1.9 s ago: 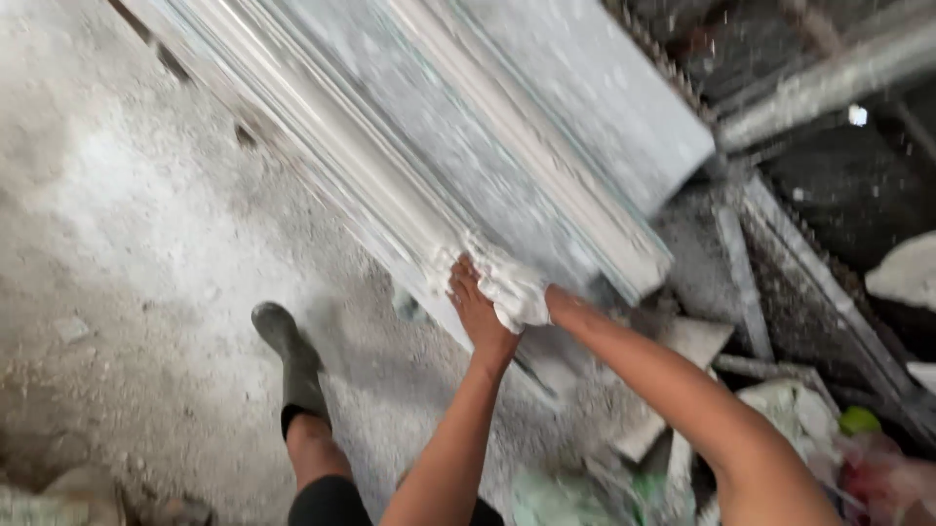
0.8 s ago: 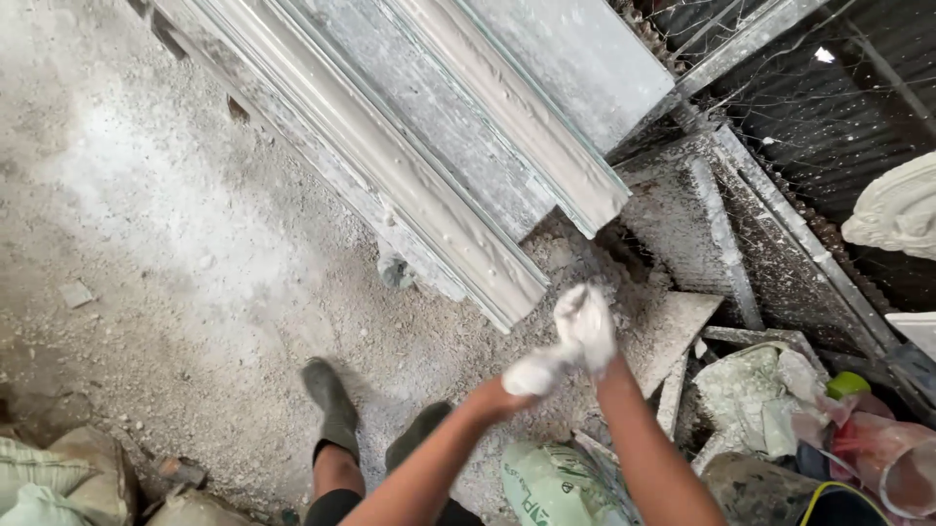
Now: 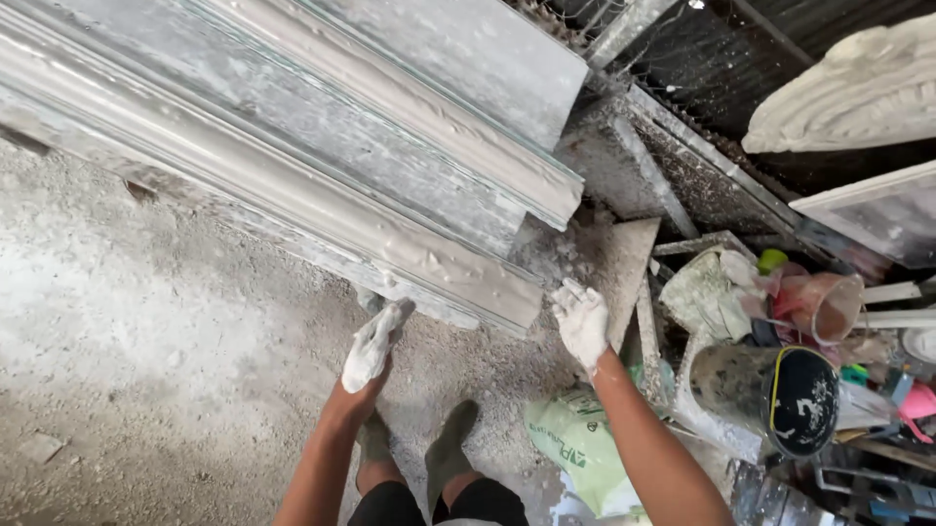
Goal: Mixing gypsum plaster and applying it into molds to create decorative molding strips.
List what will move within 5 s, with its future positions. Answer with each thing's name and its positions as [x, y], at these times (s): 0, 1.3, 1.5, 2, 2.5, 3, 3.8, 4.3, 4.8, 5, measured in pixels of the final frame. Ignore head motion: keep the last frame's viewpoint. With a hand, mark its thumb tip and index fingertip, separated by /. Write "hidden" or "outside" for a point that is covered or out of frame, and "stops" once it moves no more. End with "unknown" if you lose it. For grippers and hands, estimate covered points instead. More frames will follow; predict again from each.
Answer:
long plaster-coated molding mold: [256, 183] [235, 185] [221, 185] [205, 187] [186, 180] [186, 180] [186, 180] [186, 180] [186, 180] hidden
long plaster-coated molding mold: [402, 105] [402, 105] [402, 105] [402, 105] [402, 105] [263, 83] [255, 64] [258, 60] [364, 143] [364, 143]
left hand: [391, 314]/[408, 303] [468, 309]/[461, 306] [452, 312]/[446, 315] [471, 318]/[442, 314] [470, 270]/[478, 265] [480, 224]/[474, 220] [483, 220]/[476, 220] [492, 211]/[479, 213] [524, 247]/[520, 245] [536, 312]/[538, 308]
right hand: [591, 287]/[572, 286] [477, 261]/[474, 257] [474, 266]/[470, 262] [475, 273]/[472, 266] [536, 218]/[537, 220] [507, 181]/[500, 184] [502, 180]/[502, 183] [506, 179]/[506, 185] [610, 318]/[598, 318] [644, 432]/[635, 425]

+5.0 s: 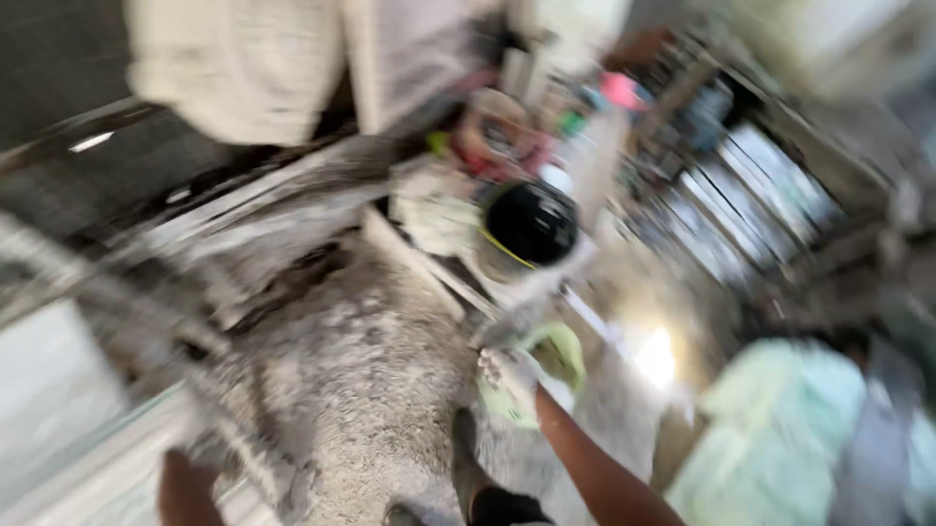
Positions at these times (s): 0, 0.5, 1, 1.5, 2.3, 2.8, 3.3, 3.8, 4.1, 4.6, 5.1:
left hand: [327, 409]/[331, 398] [428, 349]/[433, 341] [600, 321]/[588, 318] [634, 262]/[627, 264] [727, 137]/[719, 138] [750, 124]/[740, 122] [724, 121]/[715, 125] [746, 103]/[738, 103] [709, 144]/[703, 147] [632, 189]/[627, 191] [610, 192]/[605, 193]
right hand: [488, 351]/[481, 354] [747, 490]/[733, 479] [871, 511]/[852, 499] [911, 366]/[896, 362] [873, 145]/[868, 145] [818, 76]/[814, 80] [789, 48]/[784, 55] [751, 79]/[752, 86] [709, 126]/[713, 131] [624, 181]/[622, 179] [601, 195]/[597, 194]

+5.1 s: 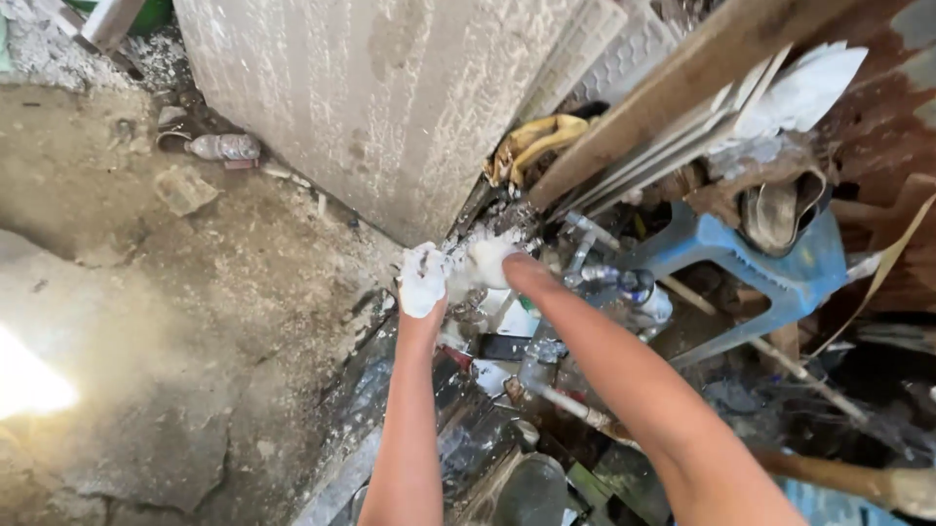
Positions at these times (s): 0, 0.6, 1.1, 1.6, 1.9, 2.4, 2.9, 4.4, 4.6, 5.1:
left hand: [435, 255]/[437, 247] [508, 257]/[504, 242] [517, 237]/[517, 238] [500, 250]/[513, 255] [499, 298]/[499, 262] [534, 242]/[530, 246] [531, 240]/[530, 244] [521, 243]/[523, 250] [525, 234]/[523, 241] [516, 251]/[532, 230]
right hand: [466, 271]/[475, 267] [537, 246]/[507, 234] [518, 249]/[520, 233] [489, 239]/[488, 249] [503, 215]/[488, 219] [494, 218]/[484, 247] [507, 265]/[503, 259] [504, 249]/[492, 247] [517, 263]/[512, 253] [517, 242]/[496, 258]

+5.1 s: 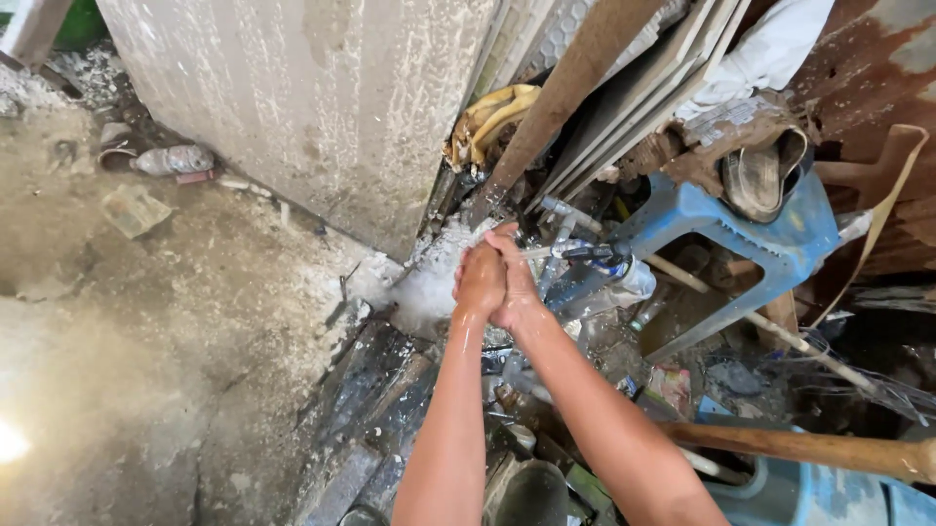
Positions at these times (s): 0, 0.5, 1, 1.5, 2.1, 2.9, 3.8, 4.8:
left hand: [491, 244]/[507, 222] [527, 293]/[462, 283] [451, 222]/[477, 242] [485, 200]/[490, 217] [501, 295]/[496, 265] [531, 280]/[508, 296] unknown
right hand: [490, 233]/[471, 252] [461, 224]/[463, 222] [453, 311]/[465, 252] [438, 329]/[477, 264] [483, 219]/[483, 239] [469, 273]/[465, 289] unknown

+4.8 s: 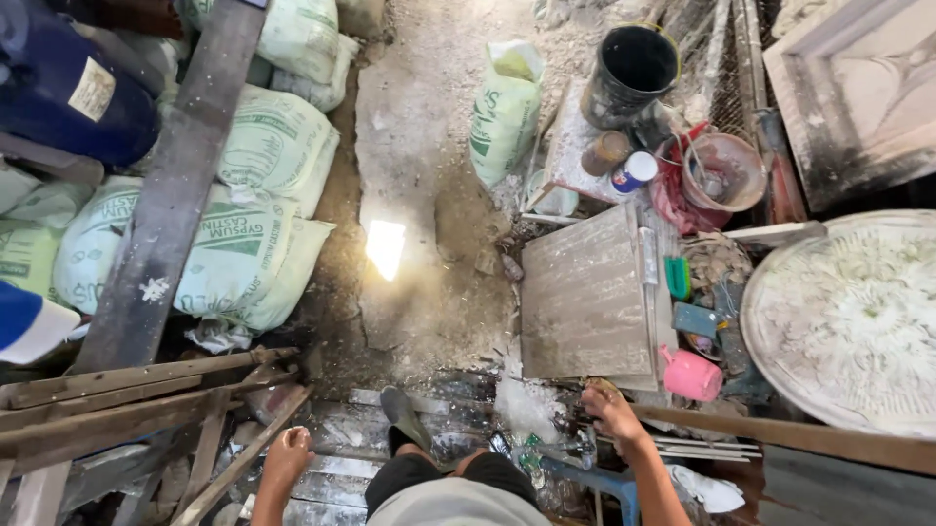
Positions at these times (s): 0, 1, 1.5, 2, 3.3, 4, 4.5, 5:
left hand: [309, 426]/[309, 431] [317, 191]/[317, 197] [314, 133]/[309, 140] [369, 27]/[364, 31] outside outside outside outside
right hand: [588, 393]/[585, 388] [570, 208]/[561, 205] [538, 73]/[531, 75] outside outside outside outside outside

